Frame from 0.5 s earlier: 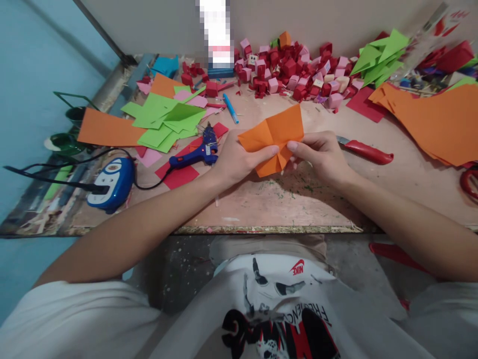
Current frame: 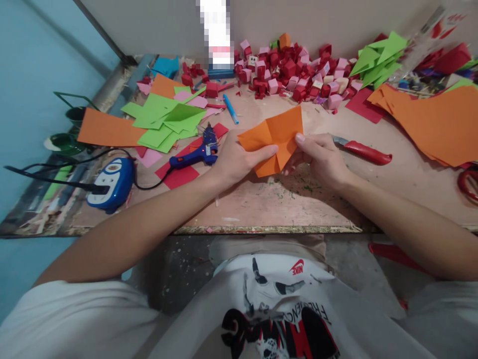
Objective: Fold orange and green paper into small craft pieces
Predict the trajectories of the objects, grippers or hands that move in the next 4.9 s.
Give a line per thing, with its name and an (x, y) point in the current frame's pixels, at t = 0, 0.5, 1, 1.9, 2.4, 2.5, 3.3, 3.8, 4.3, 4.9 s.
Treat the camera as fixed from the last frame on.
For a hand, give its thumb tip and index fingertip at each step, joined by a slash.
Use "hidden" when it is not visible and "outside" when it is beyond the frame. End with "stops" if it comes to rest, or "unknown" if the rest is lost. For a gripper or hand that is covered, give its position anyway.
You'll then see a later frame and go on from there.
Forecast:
creased orange origami paper: (273, 140) (273, 138) (269, 132) (271, 135) (273, 139) (273, 140) (277, 133) (282, 116) (273, 114) (271, 119)
left hand: (286, 148)/(274, 147) (283, 145)/(271, 149) (278, 139)/(266, 144) (280, 145)/(270, 145) (282, 149)/(273, 147) (282, 149)/(273, 147) (280, 139)/(267, 121) (288, 147)/(281, 148) (272, 138)/(265, 146) (277, 138)/(269, 151)
right hand: (290, 135)/(290, 165) (275, 152)/(280, 171) (270, 161)/(277, 172) (274, 153)/(281, 172) (283, 143)/(284, 166) (283, 141)/(284, 165) (278, 156)/(287, 164) (281, 142)/(283, 153) (284, 135)/(288, 150) (288, 130)/(292, 150)

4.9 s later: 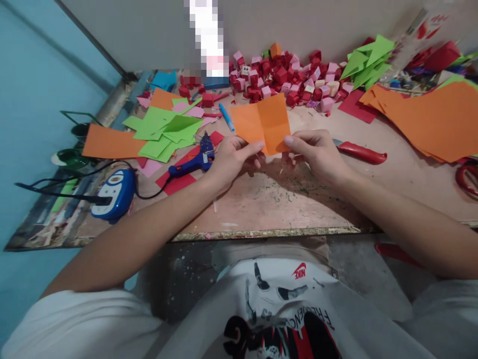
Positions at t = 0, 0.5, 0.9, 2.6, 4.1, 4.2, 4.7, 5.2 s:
creased orange origami paper: (263, 126) (257, 120) (256, 122) (268, 138) (261, 132) (262, 132) (261, 132) (264, 138)
left hand: (270, 143)/(264, 156) (261, 137)/(256, 151) (262, 138)/(256, 148) (274, 152)/(267, 157) (270, 144)/(262, 149) (271, 144)/(263, 149) (273, 146)/(265, 149) (274, 151)/(265, 151)
right hand: (279, 135)/(285, 154) (288, 140)/(278, 131) (281, 146)/(276, 143) (272, 149)/(277, 160) (265, 160)/(275, 170) (265, 160)/(275, 170) (265, 156)/(276, 169) (268, 152)/(280, 165)

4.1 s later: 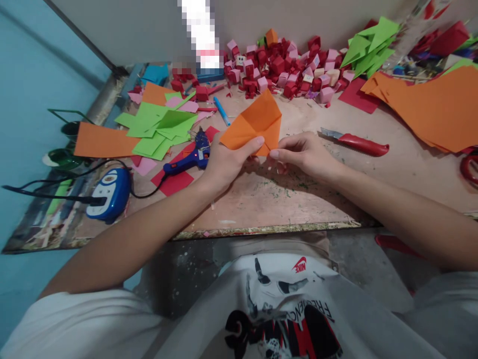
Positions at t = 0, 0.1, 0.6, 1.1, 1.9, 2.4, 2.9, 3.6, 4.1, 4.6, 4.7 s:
left hand: (267, 138)/(259, 143) (267, 138)/(260, 144) (269, 140)/(261, 144) (270, 145)/(261, 146) (270, 150)/(265, 145) (271, 149)/(265, 146) (272, 149)/(263, 142) (267, 141)/(259, 144) (269, 145)/(263, 143) stops
right hand: (261, 155)/(272, 165) (261, 155)/(273, 165) (261, 151)/(273, 164) (264, 147)/(277, 160) (271, 137)/(281, 152) (270, 136)/(279, 151) (279, 125)/(285, 148) (259, 158)/(276, 171) (264, 146)/(284, 167) (269, 141)/(281, 159) (268, 145)/(280, 160)

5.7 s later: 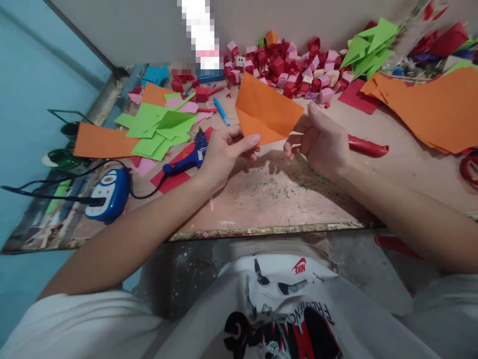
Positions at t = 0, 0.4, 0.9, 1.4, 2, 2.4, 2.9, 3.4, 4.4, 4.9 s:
creased orange origami paper: (266, 114) (266, 115) (269, 120) (268, 128) (257, 122) (257, 126) (260, 125) (262, 131) (265, 135) (263, 140)
left hand: (266, 134)/(257, 145) (264, 138)/(258, 144) (268, 144)/(263, 149) (268, 150)/(265, 152) (255, 133)/(251, 140) (251, 134)/(249, 136) (261, 140)/(260, 147) (263, 143)/(260, 146) (274, 155)/(265, 156) (271, 158)/(263, 161)
right hand: (307, 94)/(288, 122) (298, 105)/(275, 123) (279, 122)/(284, 140) (277, 137)/(288, 147) (282, 138)/(276, 118) (277, 150)/(270, 143) (278, 142)/(274, 139) (277, 149)/(272, 142) (267, 148)/(271, 158) (264, 150)/(276, 161)

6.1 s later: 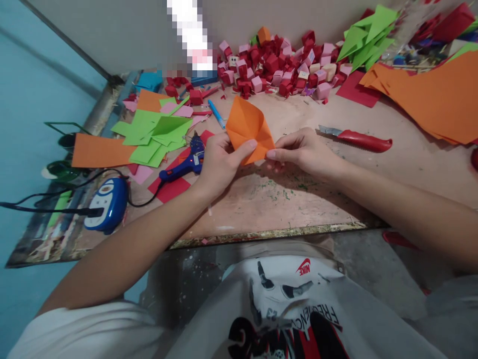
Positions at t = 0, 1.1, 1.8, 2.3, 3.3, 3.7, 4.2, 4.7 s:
creased orange origami paper: (249, 131) (251, 134) (256, 140) (258, 142) (260, 146) (265, 143) (266, 148) (266, 152)
right hand: (256, 157)/(271, 166) (256, 159)/(271, 168) (260, 150)/(276, 163) (261, 145)/(273, 156) (267, 134)/(276, 146) (267, 138)/(275, 144) (265, 143)/(272, 145) (265, 147)/(271, 148)

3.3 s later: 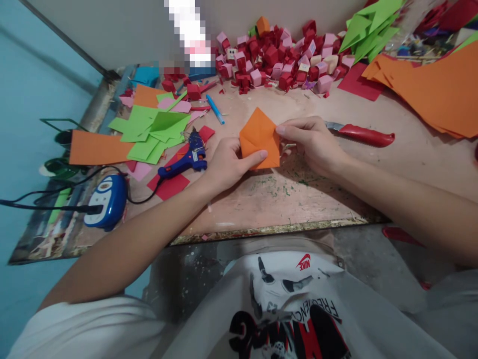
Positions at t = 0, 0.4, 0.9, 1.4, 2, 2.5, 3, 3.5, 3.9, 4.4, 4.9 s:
creased orange origami paper: (260, 141) (264, 138) (266, 143) (266, 148) (261, 154) (262, 148) (263, 150) (258, 141) (260, 146) (262, 149) (263, 150)
left hand: (273, 154)/(266, 153) (273, 147)/(266, 149) (265, 133)/(257, 144) (263, 136)/(258, 139) (261, 133)/(260, 136) (276, 154)/(262, 129) (275, 156)/(268, 153) (265, 149)/(259, 149) (265, 154)/(260, 154) (268, 157)/(262, 154) (271, 155)/(265, 154)
right hand: (267, 129)/(276, 141) (267, 132)/(275, 139) (265, 138)/(272, 140) (265, 142)/(271, 143) (262, 137)/(264, 138) (258, 140)/(266, 145) (259, 142)/(264, 147) (263, 148)/(267, 150) (262, 144)/(268, 147) unknown

